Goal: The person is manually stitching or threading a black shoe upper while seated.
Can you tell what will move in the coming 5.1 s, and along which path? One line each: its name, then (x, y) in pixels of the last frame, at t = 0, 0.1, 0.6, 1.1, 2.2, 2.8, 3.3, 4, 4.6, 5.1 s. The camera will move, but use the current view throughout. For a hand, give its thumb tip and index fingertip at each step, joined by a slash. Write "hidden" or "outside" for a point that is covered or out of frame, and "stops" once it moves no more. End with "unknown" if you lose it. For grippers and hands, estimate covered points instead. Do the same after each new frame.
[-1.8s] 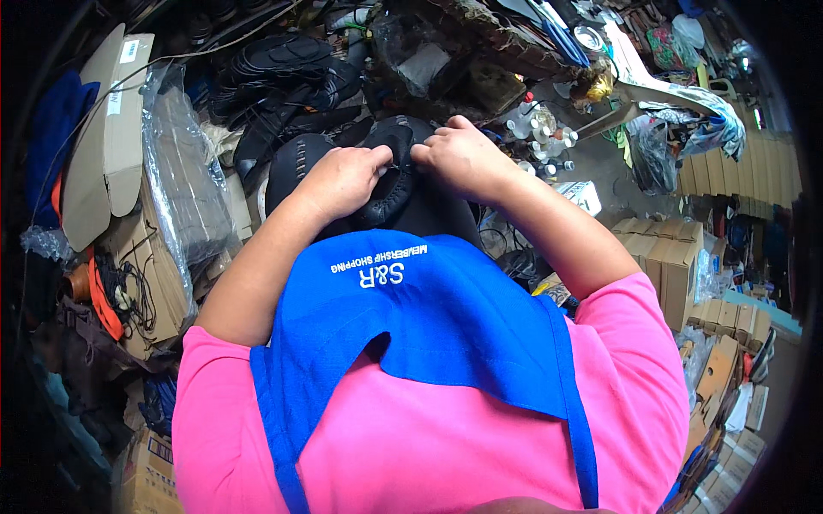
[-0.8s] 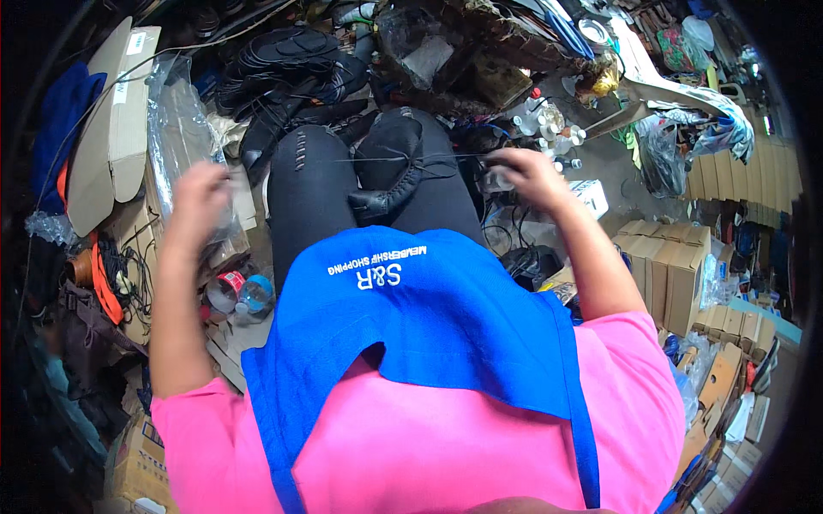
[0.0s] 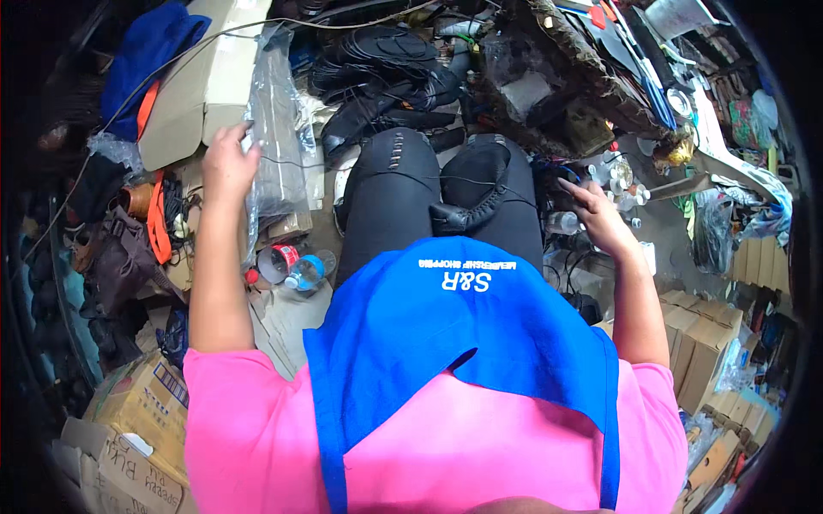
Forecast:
sewing needle with black thread: (528, 190) (523, 189) (503, 185) (497, 187) (545, 160) hidden hidden (563, 171) (504, 189) (503, 192)
left hand: (262, 143)/(255, 123) (353, 150)/(354, 131) (487, 179)/(495, 157) (483, 188)/(497, 179) (410, 81)/(425, 114) (413, 164)/(412, 144) (467, 223)/(463, 206) (470, 202)/(461, 187) (481, 168)/(485, 150) (478, 179)/(490, 174)
right hand: (575, 205)/(563, 179) (553, 195)/(545, 174) (516, 189)/(515, 180) (515, 203)/(509, 193) (571, 142)/(547, 144) (574, 197)/(578, 164) (489, 176)/(513, 170) (562, 198)/(557, 203) (520, 199)/(514, 186) (518, 204)/(514, 193)

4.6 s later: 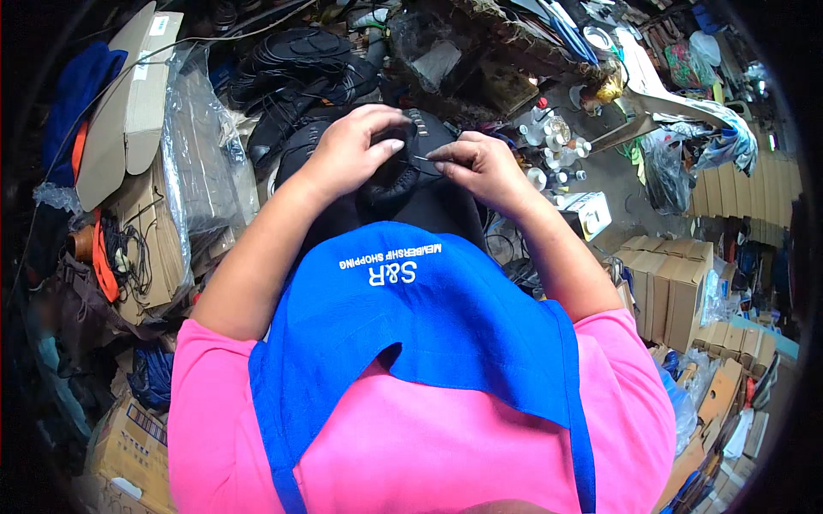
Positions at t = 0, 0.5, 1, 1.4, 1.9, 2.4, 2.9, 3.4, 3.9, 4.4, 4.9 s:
sewing needle with black thread: (426, 159) (426, 164) (422, 158) (428, 160) (426, 160) (423, 162) (409, 156) (418, 160) stops
left hand: (397, 142)/(398, 124) (399, 156)/(411, 149) (408, 151)/(421, 146) (411, 158)/(426, 148) (404, 150)/(414, 122) (407, 148)/(410, 128) (373, 173)/(379, 163) (386, 166)/(394, 153) (389, 166)/(398, 156) (382, 169)/(398, 155) (402, 166)/(406, 155)
right hand: (444, 166)/(435, 154) (443, 173)/(437, 163) (439, 172)/(433, 162) (446, 168)/(433, 162) (443, 167)/(433, 159) (432, 170)/(427, 158) (439, 187)/(422, 166) (447, 165)/(428, 158) (447, 166)/(428, 158) (441, 174)/(427, 159) (429, 169)/(425, 159)

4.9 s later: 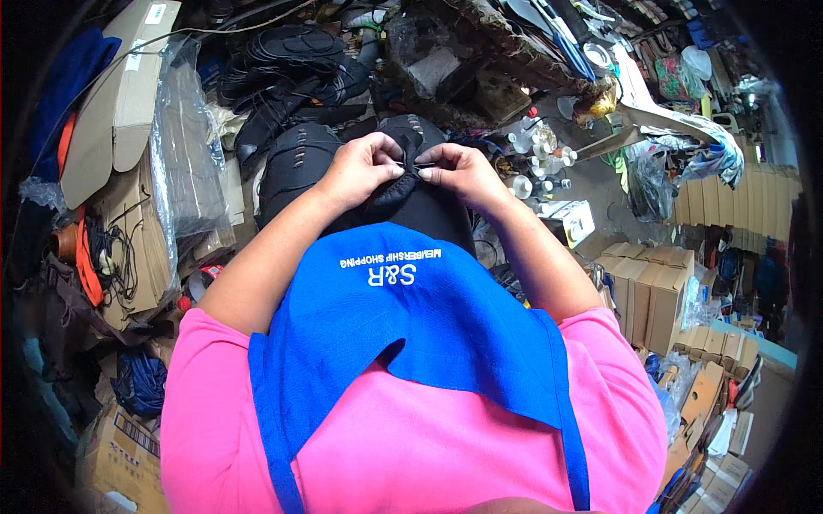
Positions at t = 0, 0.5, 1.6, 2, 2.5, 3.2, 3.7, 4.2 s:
sewing needle with black thread: (414, 166) (426, 165) (468, 133) (485, 120) (549, 184) (425, 159) (418, 165) (415, 169)
left hand: (395, 172)/(399, 160) (378, 170)/(373, 164) (360, 174)/(366, 171) (305, 132)/(308, 133) (113, 193)/(109, 186) (406, 164)/(403, 145) (408, 163)/(409, 157) (402, 168)/(411, 161)
right hand: (422, 176)/(418, 166) (436, 171)/(439, 169) (440, 174)/(432, 166) (504, 114)/(494, 115) (553, 196)/(550, 184) (442, 163)/(436, 152) (432, 169)/(425, 158) (435, 183)/(426, 172)

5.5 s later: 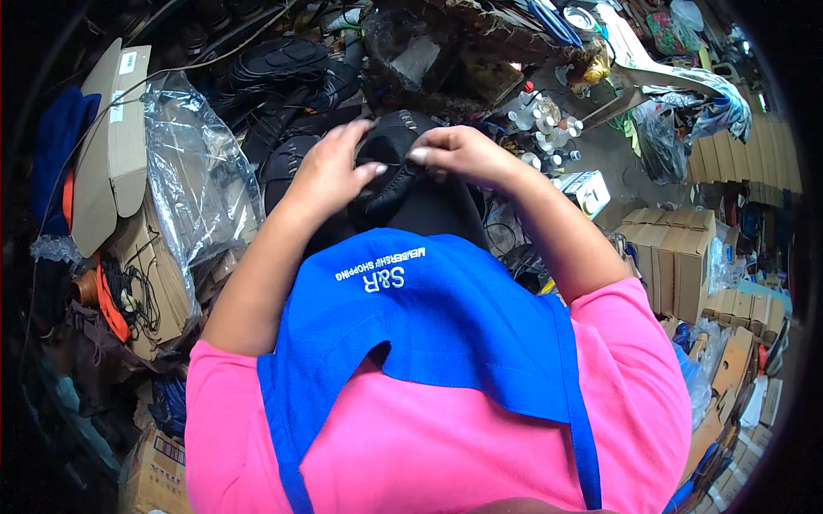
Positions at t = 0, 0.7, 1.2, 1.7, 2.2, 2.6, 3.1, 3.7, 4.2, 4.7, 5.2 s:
sewing needle with black thread: hidden (486, 116) hidden hidden hidden hidden hidden hidden (443, 159) (420, 168) (418, 171)
left hand: (372, 163)/(370, 141) (244, 107)/(253, 143) (258, 147)/(258, 146) (392, 208)/(375, 194) (404, 214)/(389, 193) (403, 213)/(388, 194) (401, 202)/(386, 187) (415, 156)/(408, 146) (410, 155)/(407, 152) (391, 165)/(409, 154) (394, 167)/(410, 157)
right hand: (418, 153)/(415, 160) (499, 93)/(493, 119) (511, 156)/(518, 133) (399, 154)/(421, 148) (611, 484)/outside unknown

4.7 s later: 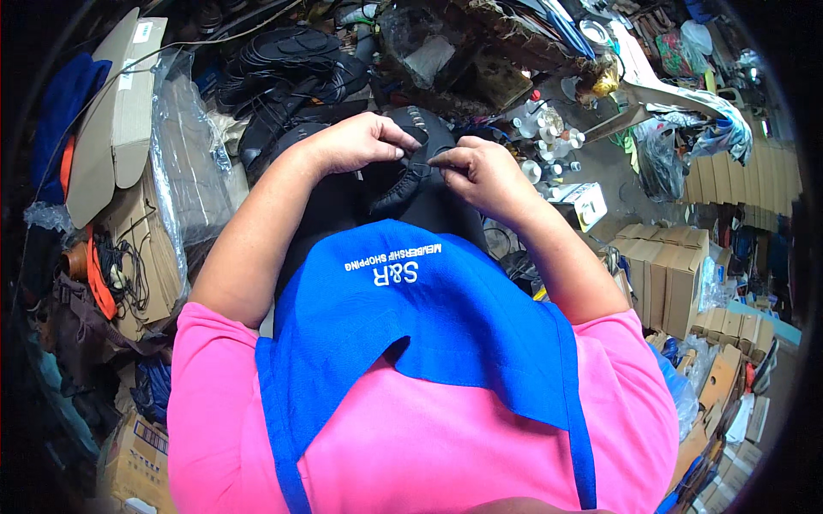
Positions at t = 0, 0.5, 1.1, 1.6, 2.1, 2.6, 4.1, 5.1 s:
left hand: (398, 158)/(416, 149) (401, 161)/(417, 152) (408, 162)/(423, 152) (407, 160)/(423, 151) (362, 173)/(386, 151) (376, 173)/(386, 159) (389, 170)/(400, 162) (398, 169)/(402, 157)
right hand: (450, 176)/(438, 164) (445, 178)/(436, 166) (447, 174)/(432, 165) (438, 174)/(425, 164) (441, 187)/(426, 169) (441, 183)/(427, 167) (446, 174)/(429, 164) (430, 176)/(421, 161)

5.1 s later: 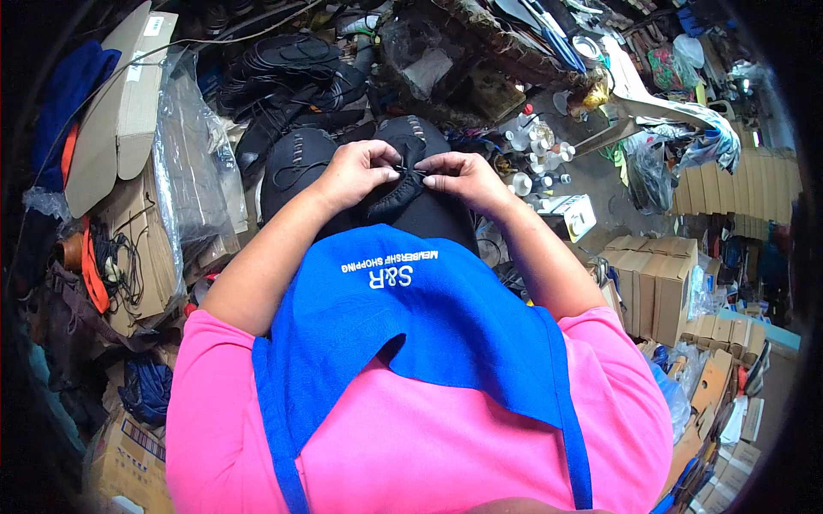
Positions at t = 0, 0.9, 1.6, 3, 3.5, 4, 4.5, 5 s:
sewing needle with black thread: (414, 170) (439, 170) hidden (450, 183) (437, 178) (424, 173) (417, 176) hidden
left hand: (395, 176)/(399, 165) (388, 174)/(389, 163) (394, 173)/(391, 168) (287, 193)/(282, 181) (267, 160)/(266, 135) (407, 169)/(405, 158) (403, 178)/(414, 169) (401, 165)/(411, 149)
right hand: (426, 184)/(417, 169) (439, 183)/(442, 177) (439, 170)/(443, 160) (463, 191)/(460, 179) (502, 201)/(489, 185) (434, 174)/(430, 167) (436, 189)/(428, 180) (435, 180)/(426, 174)

